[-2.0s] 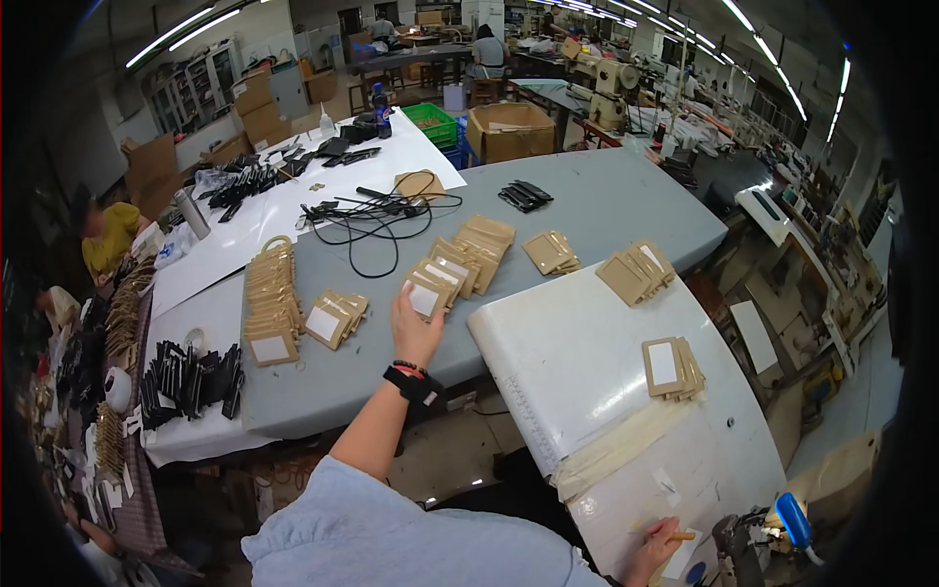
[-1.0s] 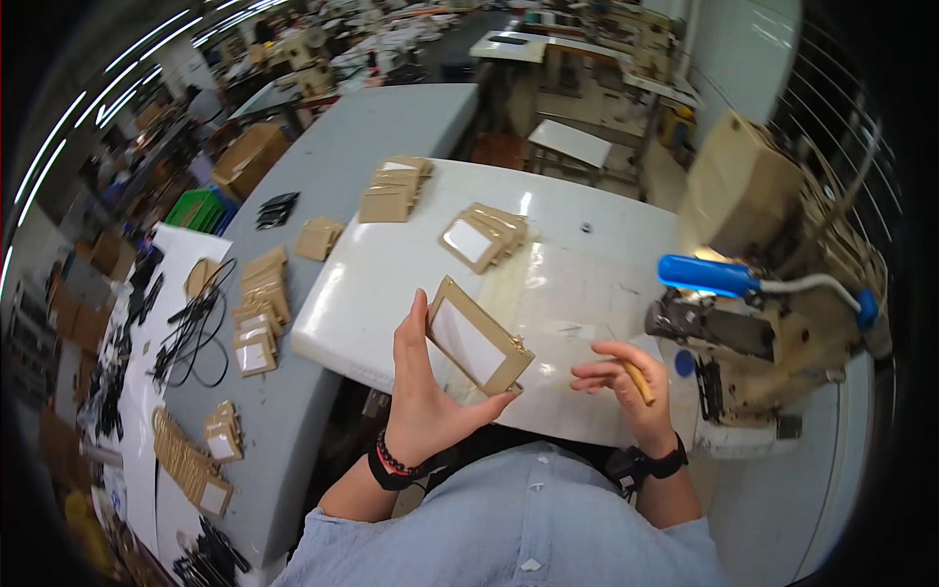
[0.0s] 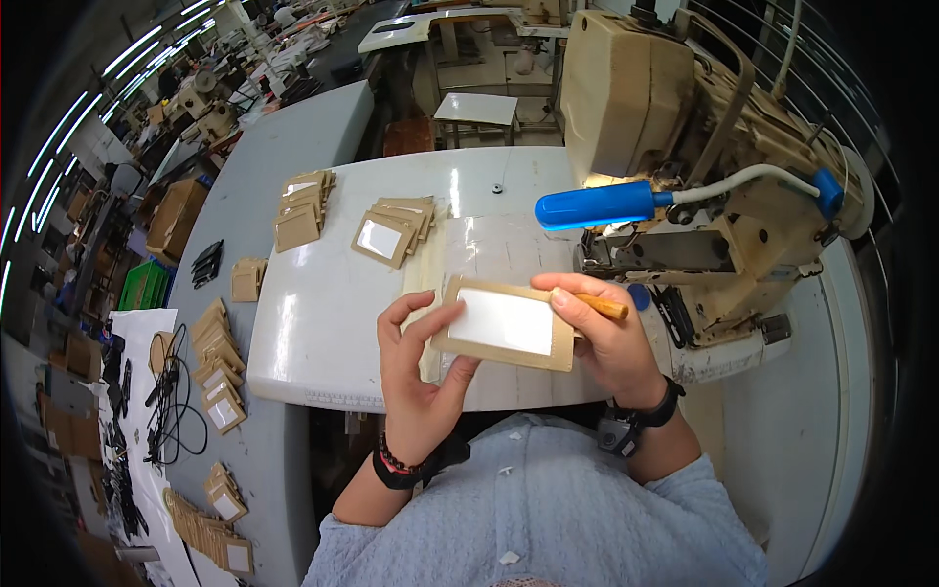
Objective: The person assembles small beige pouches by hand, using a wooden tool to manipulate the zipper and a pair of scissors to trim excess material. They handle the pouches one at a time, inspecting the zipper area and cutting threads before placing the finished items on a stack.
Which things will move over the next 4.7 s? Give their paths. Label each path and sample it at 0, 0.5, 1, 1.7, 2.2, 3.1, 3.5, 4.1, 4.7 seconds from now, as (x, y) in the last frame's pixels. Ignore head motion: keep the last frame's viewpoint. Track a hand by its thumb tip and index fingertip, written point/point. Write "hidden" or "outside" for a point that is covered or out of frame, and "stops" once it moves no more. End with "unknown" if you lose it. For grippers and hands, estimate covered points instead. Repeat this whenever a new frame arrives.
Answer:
wooden-handled awl: (599, 305) (600, 323) (603, 322) (605, 351) (546, 350) (542, 335) (562, 320) (570, 314) (578, 323)
beige pouch with window: (503, 323) (500, 371) (495, 378) (483, 371) (451, 361) (248, 555) (243, 561) stops
beige pouch with window: (225, 412) (225, 412) (225, 412) (225, 412) (225, 412) (225, 412) (225, 412) (233, 402) (325, 381)
left hand: (464, 339)/(444, 300) (471, 356)/(472, 347) (471, 351)/(474, 344) (469, 358)/(465, 351) (424, 363)/(421, 350) (253, 568)/(249, 574) (227, 519)/(208, 524) (251, 392)/(206, 405) (290, 378)/(309, 351)
right hand: (559, 291)/(533, 284) (559, 315)/(540, 312) (546, 336)/(546, 308) (545, 337)/(554, 321) (500, 345)/(494, 326) (510, 325)/(500, 307) (533, 321)/(526, 310) (541, 314)/(538, 305) (542, 326)/(535, 314)

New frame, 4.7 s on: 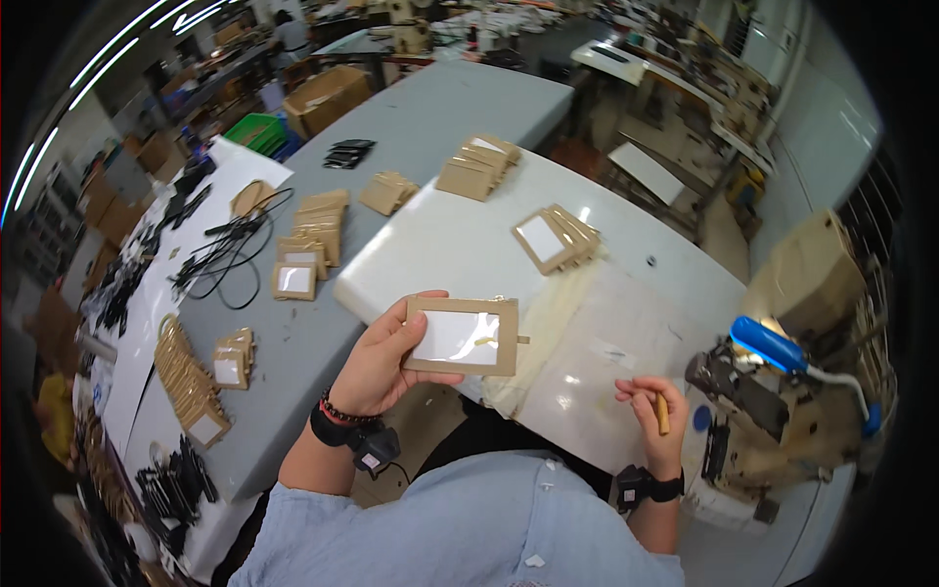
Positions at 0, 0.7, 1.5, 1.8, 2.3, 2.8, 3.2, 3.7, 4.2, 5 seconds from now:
wooden-handled awl: (662, 411) (709, 427) (711, 432) (707, 429) (700, 426) (699, 431) (694, 434) (684, 388) (647, 399) (649, 405)
beige pouch with window: (461, 336) (644, 383) (649, 387) (647, 388) (639, 390) (630, 385) (618, 379) (395, 325) (212, 429) (206, 434)
left hand: (419, 311)/(446, 297) (617, 371)/(623, 329) (627, 385)/(627, 338) (632, 399)/(630, 340) (620, 429)/(626, 338) (590, 421)/(608, 358) (575, 402)/(594, 371) (371, 331)/(384, 322) (214, 440)/(198, 449) (316, 288)/(259, 277)
right hand: (635, 397)/(635, 383) (680, 406)/(685, 377) (687, 409)/(688, 383) (683, 406)/(681, 380) (675, 404)/(673, 377) (667, 405)/(677, 378) (657, 407)/(675, 378) (669, 366)/(661, 356) (627, 385)/(624, 374) (628, 392)/(627, 380)

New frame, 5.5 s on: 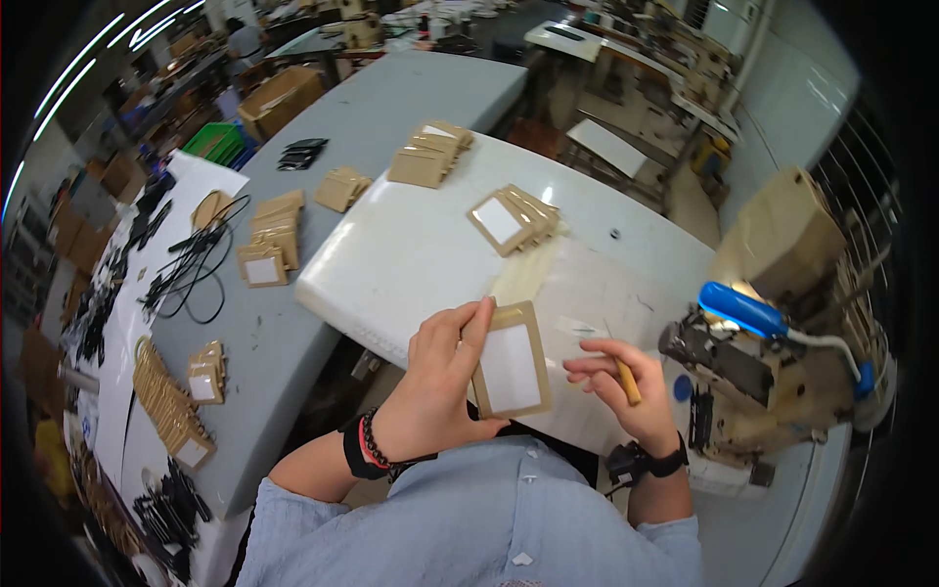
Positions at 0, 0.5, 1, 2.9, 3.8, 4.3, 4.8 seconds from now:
wooden-handled awl: (627, 379) (651, 382) (659, 372) (617, 371) (612, 373) (616, 372) (621, 375)
beige pouch with window: (509, 364) (597, 395) (532, 353) (179, 460) (191, 429) (184, 415) (179, 422)
left hand: (495, 421)/(493, 300) (558, 453)/(594, 327) (536, 398)/(505, 282) (177, 461)/(169, 449) (215, 412)/(169, 412) (207, 402)/(160, 405) (289, 297)/(252, 277)
right hand: (589, 380)/(584, 347) (617, 368)/(604, 348) (634, 350)/(627, 329) (592, 358)/(585, 342) (589, 360)/(578, 350) (593, 359)/(583, 349) (602, 355)/(593, 364)

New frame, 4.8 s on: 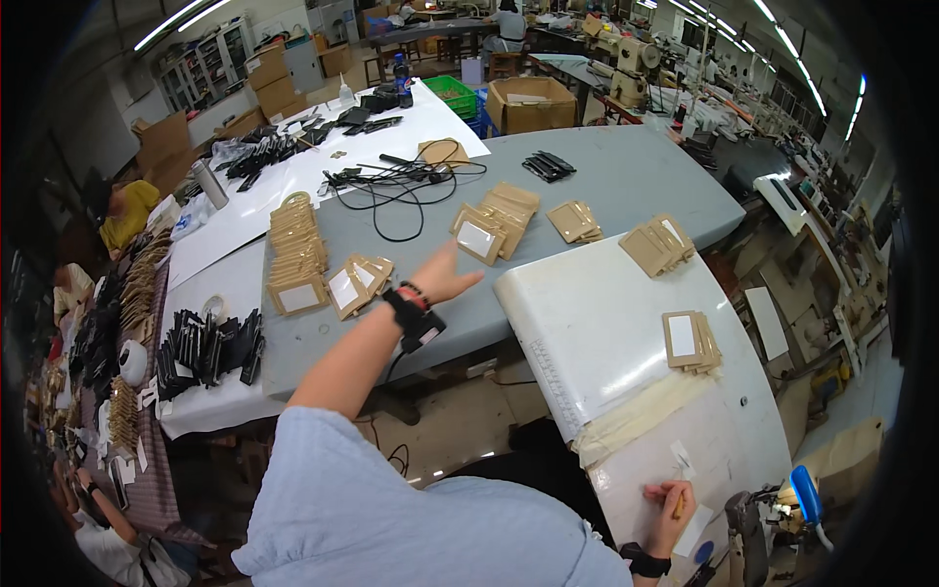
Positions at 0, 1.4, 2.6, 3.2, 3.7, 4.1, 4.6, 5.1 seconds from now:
wooden-handled awl: (679, 506) (649, 485) (661, 479) (656, 482) (647, 484) (638, 486) (635, 484) (627, 482)
beige pouch with window: (475, 238) (701, 388) (702, 382) (701, 391) (697, 380) (696, 378) (695, 377) (711, 350)
left hand: (478, 276)/(451, 236) (697, 370)/(698, 368) (700, 374)/(692, 364) (699, 378)/(695, 366) (690, 369)/(687, 359) (692, 367)/(687, 361) (688, 362)/(684, 359) (699, 355)/(693, 340)
right hand: (679, 482)/(665, 486) (608, 468)/(672, 448) (641, 457)/(674, 438) (638, 455)/(672, 439) (627, 457)/(661, 441) (619, 458)/(646, 445) (615, 457)/(633, 443) (605, 455)/(626, 441)

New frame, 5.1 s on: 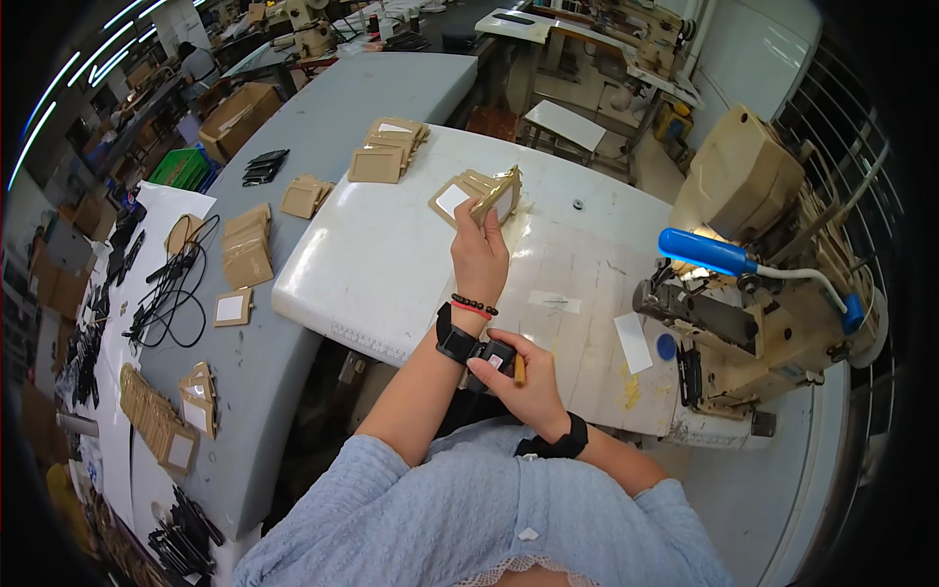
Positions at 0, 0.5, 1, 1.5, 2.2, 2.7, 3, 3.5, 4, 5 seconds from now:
wooden-handled awl: (519, 368) (523, 372) (535, 356) (534, 357) (561, 341) (555, 331) (552, 325) (545, 315) (593, 301) (546, 238)
beige pouch with window: (497, 198) (502, 202) (497, 175) (504, 180) (552, 203) (639, 285) (614, 282) (485, 254) (486, 302) (494, 300)
left hand: (487, 212)/(472, 203) (473, 207)/(486, 196) (479, 182)/(475, 174) (489, 188)/(484, 182) (520, 203)/(529, 191) (610, 266)/(623, 254) (579, 262)/(600, 252) (441, 249)/(466, 234) (475, 291)/(470, 286) (579, 366)/(559, 350)
right hand: (474, 366)/(486, 336) (487, 360)/(491, 339) (493, 350)/(496, 331) (488, 355)/(493, 336) (531, 326)/(508, 324) (537, 334)/(500, 334) (506, 326)/(483, 318) (521, 303)/(510, 311) (578, 277)/(564, 290) (534, 215)/(547, 210)

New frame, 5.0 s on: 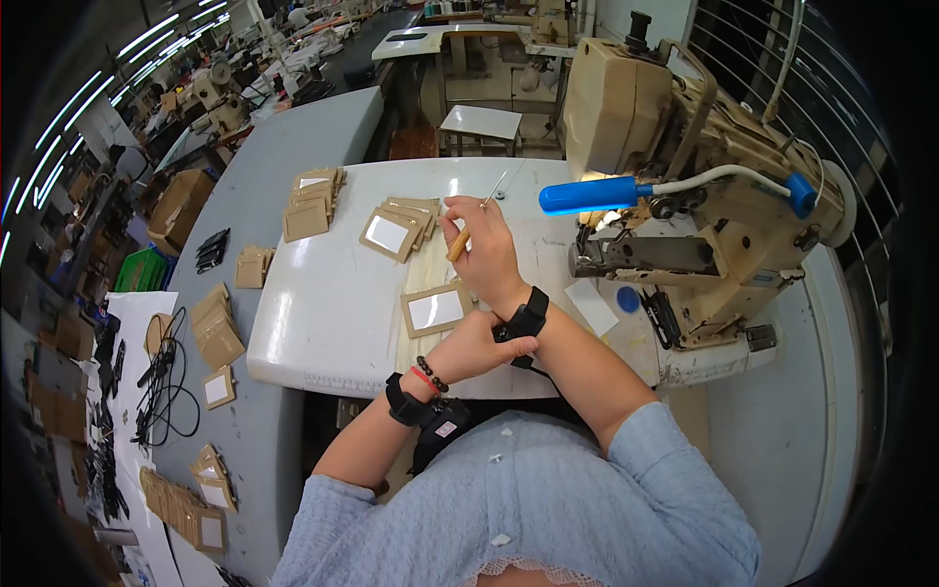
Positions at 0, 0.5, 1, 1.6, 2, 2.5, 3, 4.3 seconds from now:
wooden-handled awl: (462, 239) (458, 242) (464, 232) (472, 224) (451, 252) hidden hidden (483, 227)
left hand: (536, 347)/(517, 339) (534, 318)/(511, 305) (528, 317)/(510, 307) (522, 321)/(512, 313) (520, 319)/(514, 318) (502, 287)/(504, 303) (527, 302)/(530, 301) (543, 325)/(534, 316)
right hand: (445, 221)/(454, 213) (461, 229)/(462, 220) (458, 230)/(465, 221) (449, 221)/(463, 221) (448, 241)/(456, 234) (450, 253)/(454, 249) (453, 253)/(455, 247) (464, 224)/(473, 224)

